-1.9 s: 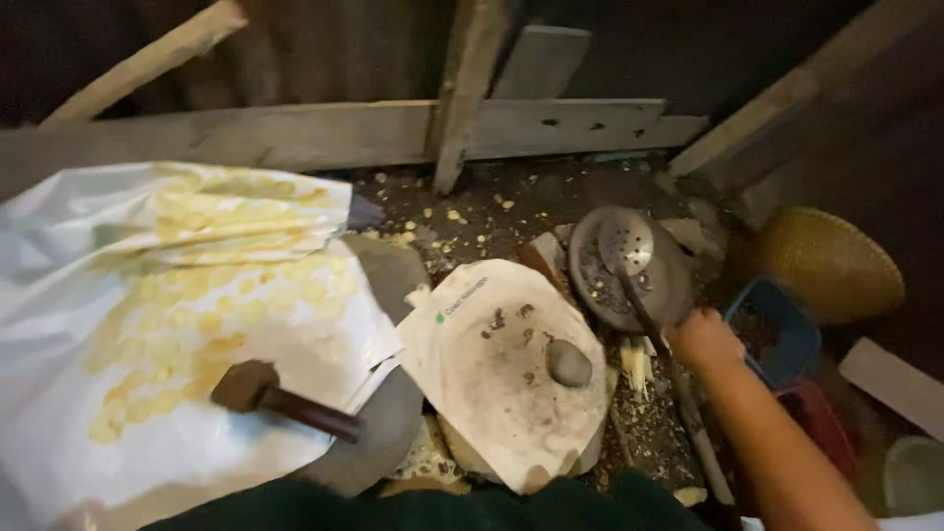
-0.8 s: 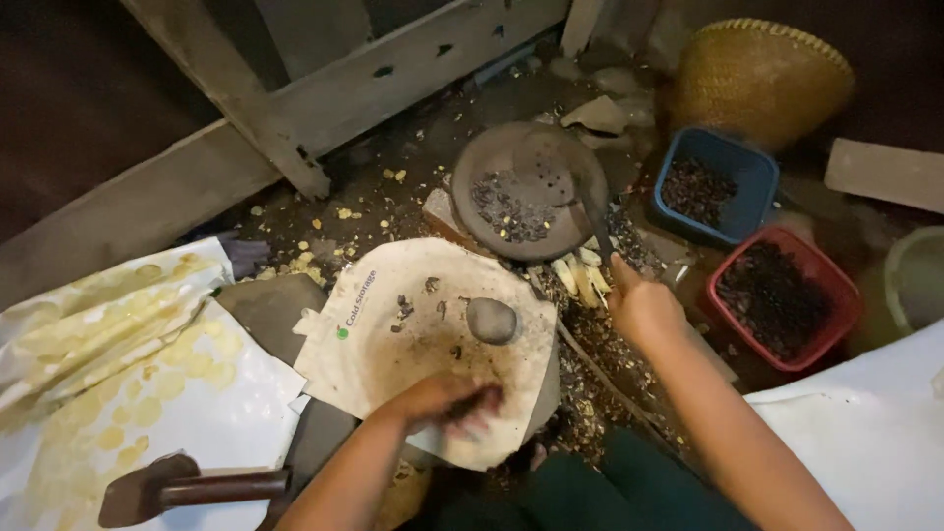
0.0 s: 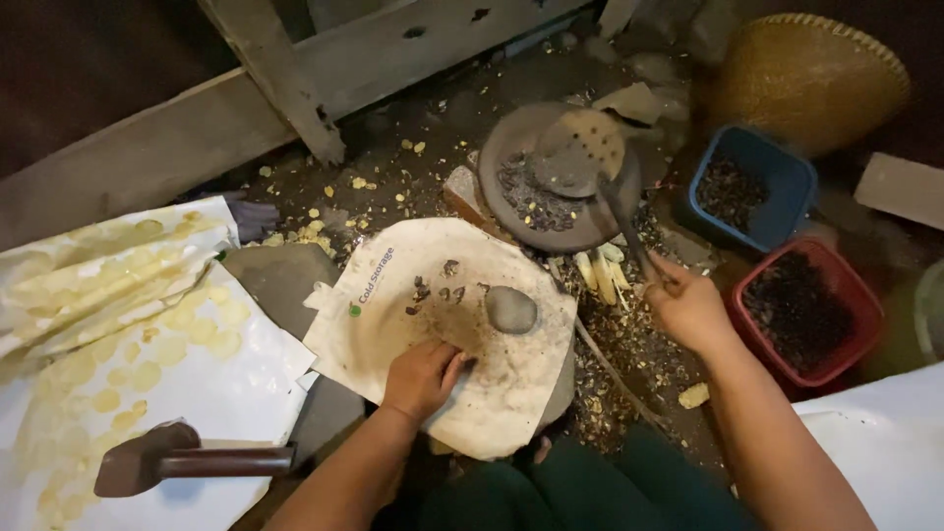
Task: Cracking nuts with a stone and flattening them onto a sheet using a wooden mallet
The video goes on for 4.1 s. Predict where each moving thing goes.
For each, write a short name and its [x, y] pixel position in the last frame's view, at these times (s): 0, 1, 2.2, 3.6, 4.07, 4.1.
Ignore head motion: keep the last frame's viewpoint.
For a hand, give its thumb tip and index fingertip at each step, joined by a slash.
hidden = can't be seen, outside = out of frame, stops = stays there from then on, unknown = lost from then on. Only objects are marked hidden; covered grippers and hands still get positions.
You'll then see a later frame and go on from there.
long-handled perforated metal ladle: [608, 192] [619, 197] [577, 208] [584, 201] stops
right hand: [645, 291]/[646, 261] [670, 280]/[671, 251] [633, 287]/[629, 259] [640, 304]/[638, 264] [634, 311]/[632, 272] [634, 310]/[631, 272]

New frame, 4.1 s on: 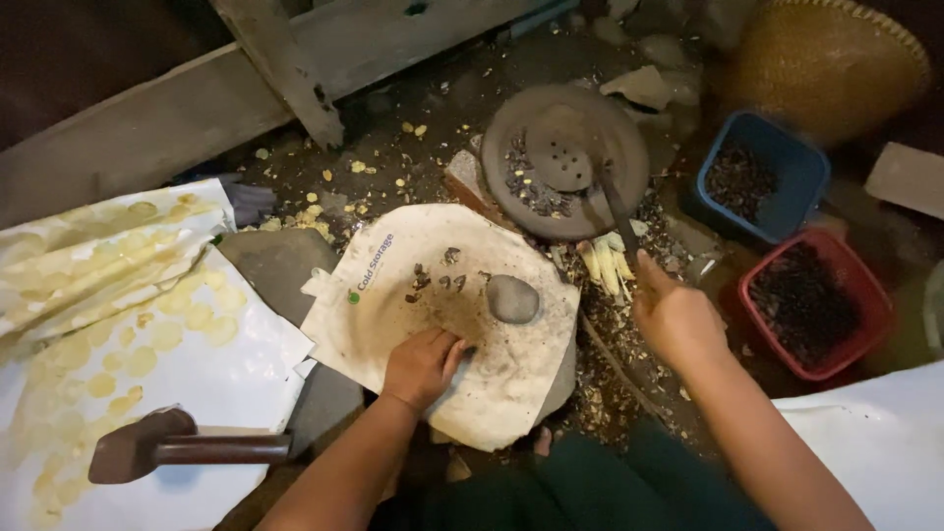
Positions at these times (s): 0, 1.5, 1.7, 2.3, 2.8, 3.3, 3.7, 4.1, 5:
long-handled perforated metal ladle: [602, 184] [574, 212] [567, 211] [567, 209] [574, 212] [546, 240] [576, 184] [583, 204] [583, 204]
round grey stone: [512, 298] [512, 298] [512, 298] [512, 298] [512, 298] [512, 298] [512, 298] [515, 295] [493, 316]
left hand: [467, 342]/[455, 350] [468, 343]/[455, 351] [467, 344]/[456, 349] [435, 292]/[429, 280] [471, 333]/[447, 289] [474, 332]/[437, 282] [465, 327]/[457, 316] [469, 337]/[467, 317] [449, 328]/[451, 320]
right hand: [641, 302]/[639, 262] [647, 292]/[643, 264] [642, 294]/[638, 267] [645, 295]/[649, 273] [655, 304]/[655, 278] [660, 345]/[654, 303] [608, 274]/[627, 265] [513, 315]/[516, 283] [483, 329]/[497, 305]

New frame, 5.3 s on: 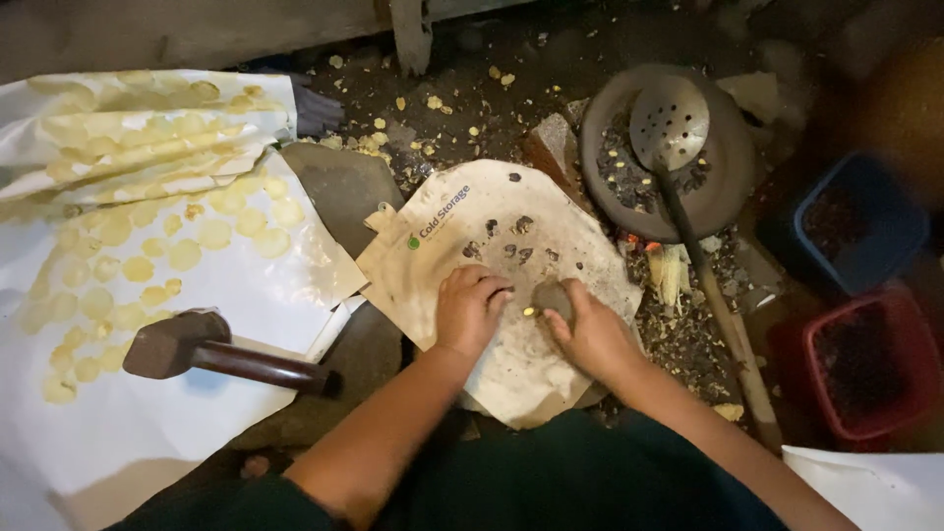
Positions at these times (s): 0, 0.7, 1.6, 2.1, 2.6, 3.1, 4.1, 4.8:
round grey stone: [553, 301] [537, 276] [558, 276] [541, 276] [576, 274] [577, 278] [578, 286] [578, 286]
left hand: [508, 296]/[507, 287] [481, 315]/[488, 307] [525, 297]/[519, 255] [514, 316]/[498, 293] [516, 314]/[504, 295] [503, 308]/[499, 295] [590, 197]/[587, 200] [392, 213]/[405, 185]
right hand: [542, 318]/[556, 289] [532, 291]/[542, 265] [550, 291]/[565, 264] [538, 289]/[547, 264] [565, 300]/[566, 264] [539, 282]/[542, 274] [619, 307]/[602, 299] [505, 301]/[500, 279]

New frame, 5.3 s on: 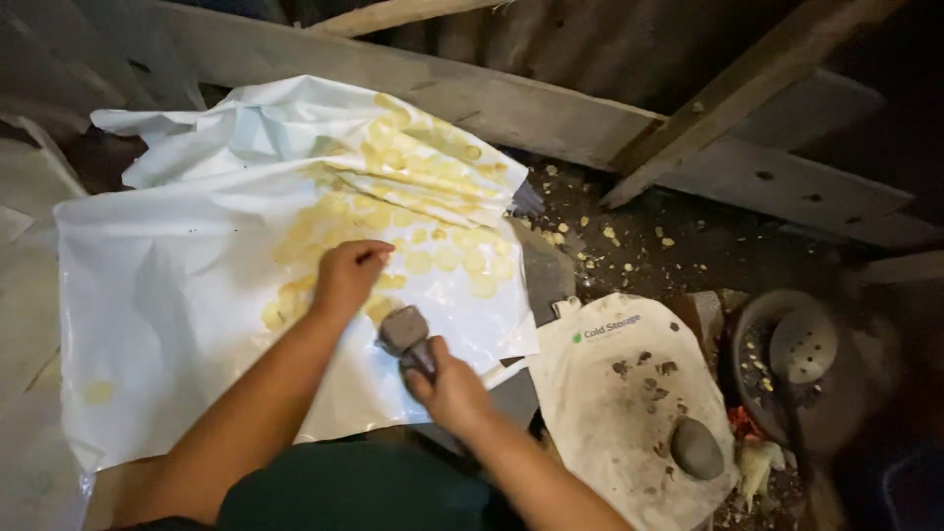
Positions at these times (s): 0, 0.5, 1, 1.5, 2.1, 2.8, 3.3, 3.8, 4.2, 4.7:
mallet with dark wooden handle: [416, 354] [531, 283] [469, 280] [471, 283] [472, 272] [489, 269] [508, 284] [505, 274] [503, 292] [485, 304]
left hand: [384, 253]/[390, 245] [446, 290]/[447, 251] [411, 330]/[416, 324] [409, 328]/[415, 326] [409, 330]/[414, 324] [434, 402]/[437, 397] [429, 378]/[433, 352] [429, 374]/[436, 351] stops
right hand: [410, 377]/[432, 352] [521, 308]/[537, 311] [464, 299]/[487, 299] [467, 300]/[494, 299] [463, 287]/[491, 289] [487, 273]/[507, 277] [497, 290]/[524, 291] [488, 279]/[517, 282] [492, 299]/[518, 302] [478, 309]/[503, 310]

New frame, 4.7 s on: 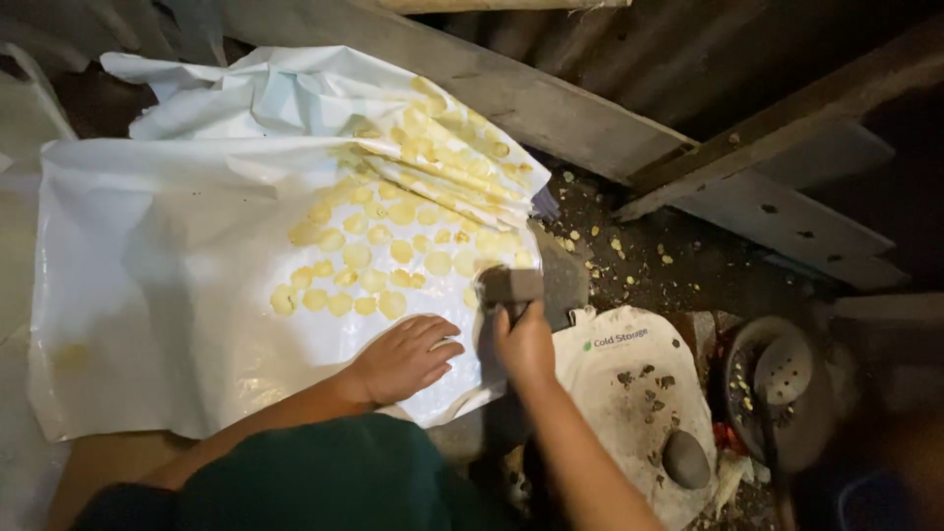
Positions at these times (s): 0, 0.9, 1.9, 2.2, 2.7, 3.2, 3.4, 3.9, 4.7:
mallet with dark wooden handle: [513, 305] [490, 303] [488, 310] [497, 321] stops
long-handled perforated metal ladle: [769, 420] [769, 420] [769, 420] [769, 420] [779, 427] [815, 455] [778, 441] [842, 463] [827, 449]
left hand: [448, 366]/[458, 348] [453, 374]/[432, 363] [452, 374]/[431, 365] [425, 377]/[407, 363] [568, 468]/[558, 432] [636, 487]/[624, 473] stops
right hand: [499, 309]/[522, 312] [485, 306]/[507, 305] [476, 315]/[503, 310] [578, 381]/[584, 372] [786, 507]/[782, 504] outside/[824, 529] outside/[806, 512] outside/[847, 527] outside/[832, 518]

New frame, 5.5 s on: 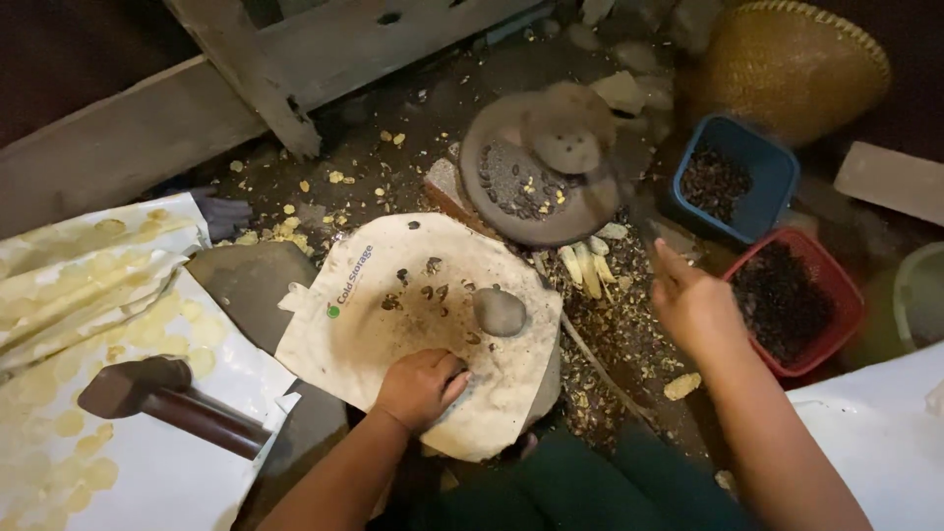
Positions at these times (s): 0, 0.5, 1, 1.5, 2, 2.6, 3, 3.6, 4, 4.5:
long-handled perforated metal ladle: [611, 180] [604, 182] [571, 194] [558, 208] [584, 190] [547, 217] [547, 217] [562, 209] [570, 212] [555, 213]
left hand: [469, 378]/[458, 371] [470, 377]/[460, 370] [469, 376]/[457, 371] [470, 376]/[456, 371] [470, 377]/[458, 370] [469, 376]/[457, 370] [470, 377]/[458, 371] [466, 324]/[458, 323] [426, 285]/[420, 266] [426, 264]/[441, 258]
right hand: [660, 290]/[658, 250] [650, 294]/[647, 254] [607, 291]/[608, 262] [620, 292]/[620, 264] [628, 293]/[631, 261] [620, 294]/[623, 272] [621, 295]/[624, 273] [632, 294]/[632, 268] [644, 291]/[646, 269] [642, 300]/[639, 272]

